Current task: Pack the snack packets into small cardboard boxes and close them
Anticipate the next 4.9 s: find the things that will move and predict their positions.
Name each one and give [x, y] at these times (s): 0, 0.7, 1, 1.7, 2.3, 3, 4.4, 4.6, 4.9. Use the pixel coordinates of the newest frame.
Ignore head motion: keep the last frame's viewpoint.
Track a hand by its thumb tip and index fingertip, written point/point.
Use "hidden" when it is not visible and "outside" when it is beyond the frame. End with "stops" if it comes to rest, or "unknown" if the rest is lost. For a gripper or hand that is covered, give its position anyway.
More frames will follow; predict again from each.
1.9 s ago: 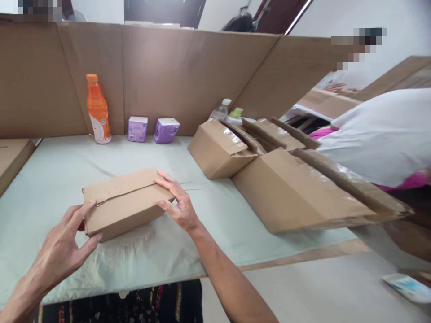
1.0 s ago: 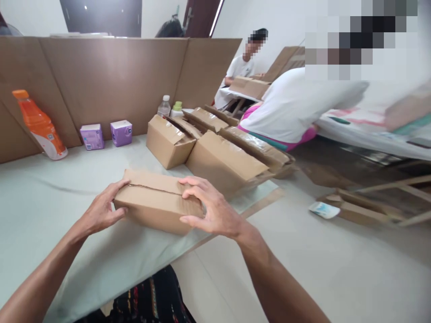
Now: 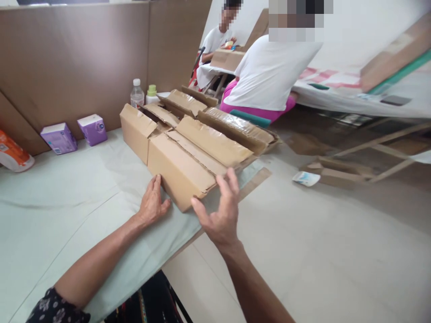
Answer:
small cardboard box with notched flaps: [182, 169] [180, 173] [180, 173] [180, 173] [180, 173] [180, 173] [126, 234] [112, 246] [53, 292]
left hand: [167, 201]/[160, 174] [149, 322]/[161, 279] [114, 256]/[120, 235] [130, 263]/[130, 239] [138, 255]/[137, 230] [172, 303]/[180, 263] [85, 273]/[80, 198] [70, 298]/[59, 216] outside/[7, 253]
right hand: [192, 197]/[215, 174] [179, 240]/[169, 230] [178, 240]/[168, 229] [177, 237]/[167, 227] [180, 239]/[171, 233] [200, 226]/[196, 216] [170, 283]/[159, 286] [160, 310]/[140, 294] outside

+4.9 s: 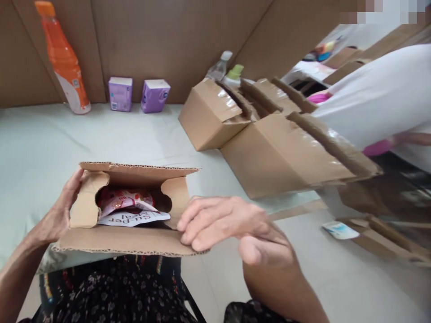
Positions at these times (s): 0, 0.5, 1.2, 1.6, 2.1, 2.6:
small cardboard box with notched flaps: [129, 209] [126, 200] [105, 193] [98, 192] [90, 193] [94, 194]
pink snack packet: [127, 200] [115, 203] [171, 91] [124, 142] [97, 113] [97, 113]
white packet with black lettering: [133, 217] [133, 217] [133, 217] [133, 217] [133, 217] [114, 207]
left hand: [87, 230]/[80, 168] [94, 230]/[79, 174] [79, 230]/[63, 177] [79, 233]/[63, 179] [84, 229]/[62, 175] [76, 235]/[65, 177]
right hand: [240, 260]/[188, 259] [127, 207]/[129, 209] [178, 94]/[174, 98] [128, 135]/[128, 142] [124, 143]/[115, 147] [120, 198]/[119, 212]

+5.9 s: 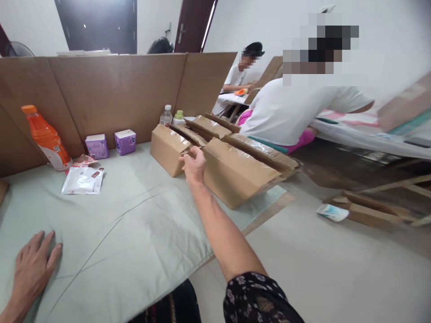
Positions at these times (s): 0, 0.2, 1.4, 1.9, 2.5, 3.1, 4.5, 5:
small taped cardboard box: [172, 148] [173, 149] [121, 239] [127, 230] [126, 227] [127, 230] [134, 245] [131, 234]
white packet with red logo: hidden hidden [118, 230] [118, 232] [152, 147] [154, 166] [99, 175] [99, 175]
red snack packet: hidden hidden [115, 241] [115, 241] [115, 241] [115, 241] [123, 257] [158, 150]
left hand: [55, 244]/[54, 234] [54, 244]/[51, 235] [89, 285]/[73, 222] [91, 284]/[77, 223] [97, 279]/[78, 228] [91, 283]/[76, 235] [101, 289]/[80, 237] [96, 294]/[79, 237]
right hand: [183, 156]/[187, 145] [175, 151]/[177, 149] [171, 236]/[158, 247] [135, 228]/[115, 221] [177, 152]/[186, 159] [163, 164]/[170, 170] [121, 240]/[126, 253] [171, 154]/[184, 157]

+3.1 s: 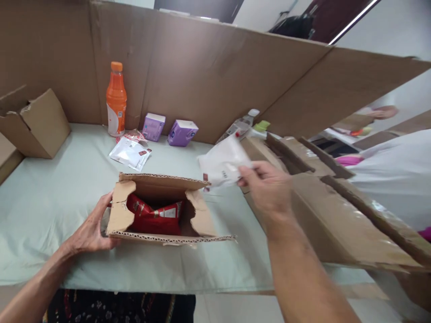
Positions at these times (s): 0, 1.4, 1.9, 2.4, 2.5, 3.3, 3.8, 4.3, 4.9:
small taped cardboard box: [162, 211] [168, 228] [167, 217] [166, 216] [167, 216] [170, 217] [172, 217] [170, 216] [165, 217]
white packet with red logo: [224, 162] [151, 147] stops
red snack packet: [155, 216] [154, 232] [266, 146] [239, 167] [217, 178] [166, 150] stops
left hand: [118, 236]/[118, 192] [127, 246]/[124, 195] [122, 247]/[123, 195] [118, 239]/[120, 194] [118, 240]/[121, 195] [126, 248]/[118, 193] [123, 243]/[119, 192] [123, 245]/[122, 193] [128, 236]/[121, 177]
right hand: [236, 165]/[238, 174] [157, 217]/[158, 230] [289, 157]/[299, 168] [249, 165]/[253, 178] [223, 174]/[232, 184] [196, 184]/[191, 187] [242, 228]/[217, 189] [257, 238]/[220, 192] [206, 224]/[212, 194]

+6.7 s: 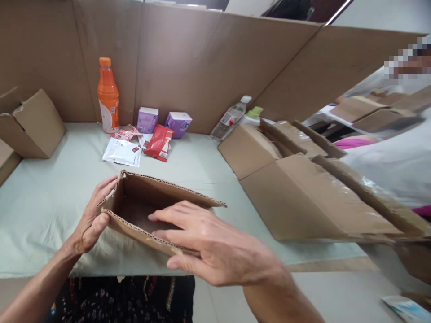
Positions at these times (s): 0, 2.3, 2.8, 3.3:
right hand: [162, 262]/[157, 242] [158, 215]/[153, 210] [156, 210]/[165, 213] [287, 184]/[291, 172]

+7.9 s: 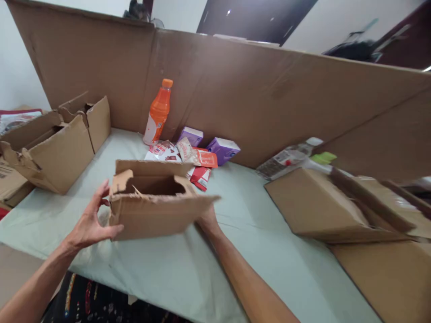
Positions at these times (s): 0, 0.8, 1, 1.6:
long taped cardboard box: [156, 202] [117, 126] [119, 120] hidden
left hand: [121, 224]/[107, 179] [124, 147]/[117, 140] [136, 168]/[126, 158] [177, 242]/[188, 225]
right hand: [183, 195]/[182, 196] [186, 199]/[178, 200] [189, 195]/[177, 196] [288, 193]/[288, 182]

